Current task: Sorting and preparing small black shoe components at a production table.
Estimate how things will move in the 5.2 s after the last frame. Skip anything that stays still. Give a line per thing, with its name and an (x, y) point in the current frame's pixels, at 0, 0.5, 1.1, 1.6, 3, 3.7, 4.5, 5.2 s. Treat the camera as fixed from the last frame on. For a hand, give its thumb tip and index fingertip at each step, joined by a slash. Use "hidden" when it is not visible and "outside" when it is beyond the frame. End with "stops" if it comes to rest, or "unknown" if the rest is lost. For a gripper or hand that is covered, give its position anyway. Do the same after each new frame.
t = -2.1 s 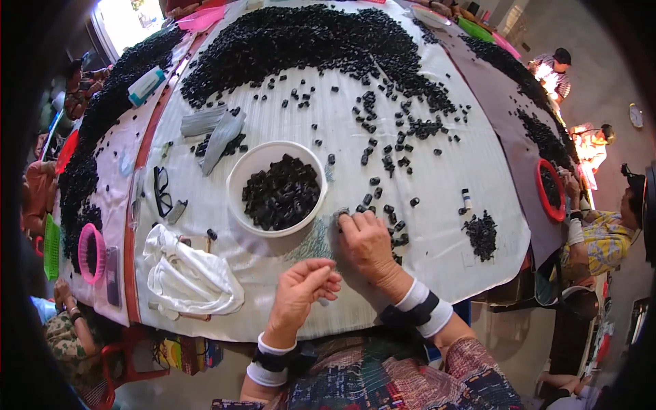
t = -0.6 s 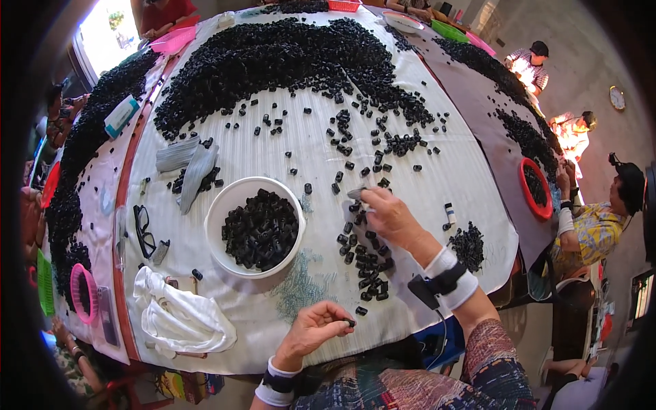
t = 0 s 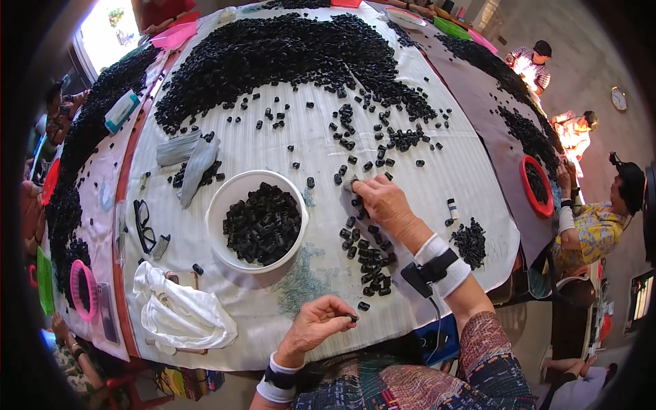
handful of black plastic caps: hidden hidden hidden hidden hidden hidden (343, 126) (304, 163)
right hand: (368, 196)/(357, 186) (384, 201)/(380, 184) (479, 229)/(479, 224) (461, 216)/(458, 207) (366, 212)/(360, 197) (458, 223)/(460, 214) (341, 138)/(347, 117) (299, 177)/(299, 149)

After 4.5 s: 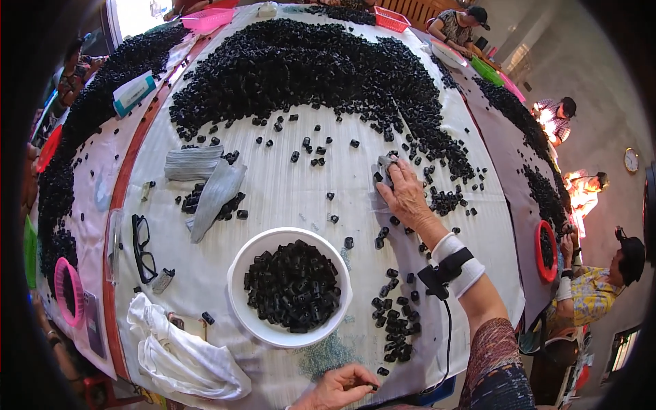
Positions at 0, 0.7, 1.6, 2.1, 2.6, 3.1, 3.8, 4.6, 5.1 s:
small black plastic cap: (375, 387) (375, 389) (370, 384) (369, 383) (369, 380) (368, 380) (371, 377) (371, 370) (365, 370)
handful of black plastic caps: (383, 174) (339, 212) (365, 232) (347, 258) hidden hidden hidden hidden hidden
left hand: (366, 389)/(370, 383) (367, 393)/(371, 386) (363, 387)/(369, 378) (362, 384)/(366, 377) (362, 381)/(364, 376) (361, 381)/(363, 375) (364, 378)/(366, 372) (364, 370)/(367, 366) (359, 369)/(361, 365)
right hand: (380, 187)/(389, 165) (331, 227)/(335, 194) (356, 243)/(358, 215) (340, 271)/(331, 251) (350, 274)/(340, 249) (375, 275)/(369, 255) (333, 311)/(342, 276) (390, 319)/(391, 300) (386, 316)/(385, 301)

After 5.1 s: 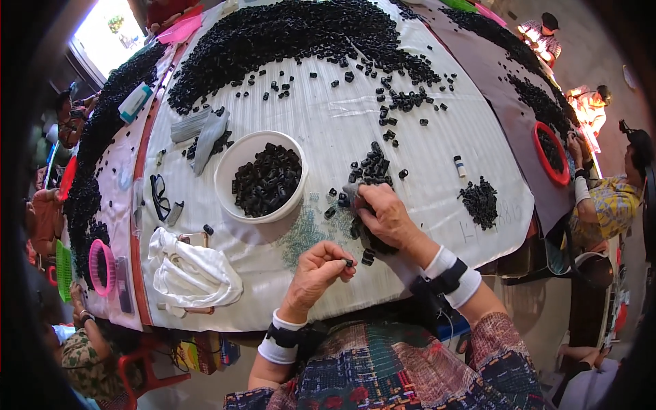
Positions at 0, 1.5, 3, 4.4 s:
left hand: (342, 261)/(345, 258) (338, 259)/(341, 255) (332, 258)/(334, 250) (338, 273)/(341, 264)
right hand: (365, 209)/(360, 192) (340, 223)/(333, 209) (387, 209)/(384, 199) (359, 278)/(358, 262)

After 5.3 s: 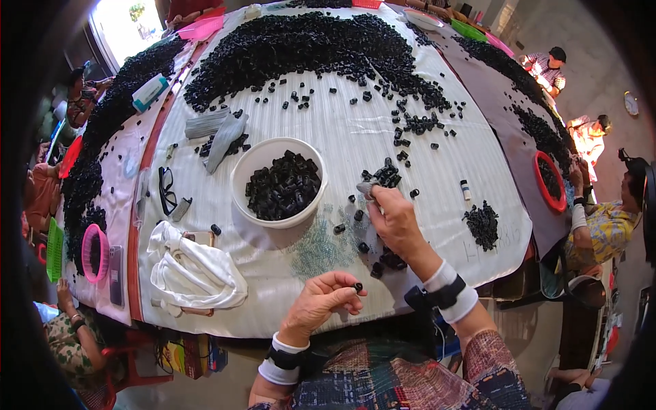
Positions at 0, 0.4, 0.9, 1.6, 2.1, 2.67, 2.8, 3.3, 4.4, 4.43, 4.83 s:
small black plastic cap: (358, 287) (356, 290) (359, 282) (340, 285) (341, 268) (354, 275) (359, 278) (366, 269) (381, 251) (381, 252) (372, 269)
small black plastic cap: hidden hidden hidden hidden hidden hidden (368, 270) (382, 266) hidden hidden hidden
left hand: (352, 289)/(355, 284) (348, 294)/(351, 285) (355, 288)/(355, 278) (336, 289)/(336, 283) (340, 273)/(340, 267) (350, 283)/(349, 272) (355, 287)/(353, 274) (365, 277)/(364, 264) (380, 260)/(376, 248) (380, 261)/(376, 249) (372, 278)/(369, 265)
right hand: (374, 204)/(369, 186) (352, 201)/(350, 191) (374, 272)/(375, 244) (366, 277)/(366, 265) (380, 250)/(378, 238) (378, 258)/(379, 237) (377, 273)/(381, 243) (384, 256)/(389, 234) (390, 248)/(395, 226) (389, 249)/(394, 228) (383, 269)/(383, 252)

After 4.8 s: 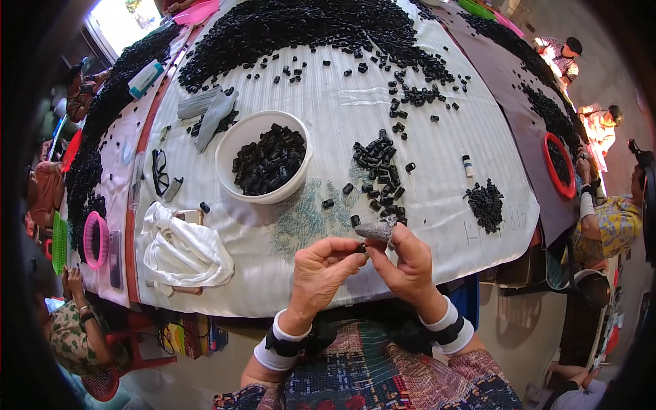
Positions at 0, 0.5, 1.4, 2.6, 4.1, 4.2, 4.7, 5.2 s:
small black plastic cap: (361, 248) (346, 253) (330, 249) (356, 260) stops
left hand: (361, 258)/(359, 243) (345, 262)/(345, 249) (328, 258)/(327, 249) (356, 270)/(353, 255) unknown
right hand: (372, 248)/(371, 229) (388, 246)/(385, 226) (363, 250)/(361, 238) (372, 255)/(371, 237) (369, 256)/(372, 241) (369, 256)/(371, 242) (368, 260)/(368, 250) (369, 260)/(369, 252)

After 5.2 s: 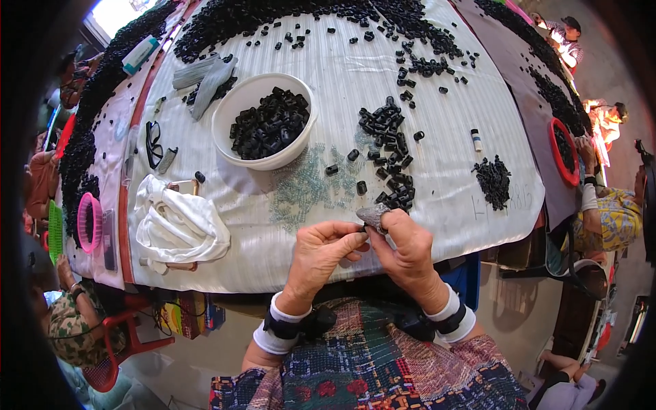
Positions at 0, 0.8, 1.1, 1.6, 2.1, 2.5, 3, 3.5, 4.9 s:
small black plastic cap: (363, 231) (363, 236) (362, 234) (364, 236) (363, 236) (328, 198) hidden hidden hidden
small black plastic cap: (361, 188) (361, 188) (361, 188) (361, 188) (361, 188) (361, 188) (361, 188) (363, 185) (341, 225)
left hand: (360, 235)/(362, 230) (357, 231)/(360, 230) (357, 232)/(360, 231) (354, 233)/(360, 232) (356, 233)/(361, 237) (325, 204)/(330, 201) (260, 146)/(271, 141) (342, 220)/(346, 215) (339, 231)/(340, 224)
right hand: (375, 231)/(376, 222) (355, 247)/(367, 224) (357, 245)/(368, 227) (359, 243)/(375, 232) (359, 242)/(373, 237) (394, 227)/(405, 211) (412, 204)/(415, 193) (368, 194)/(366, 175) (363, 207)/(357, 189)

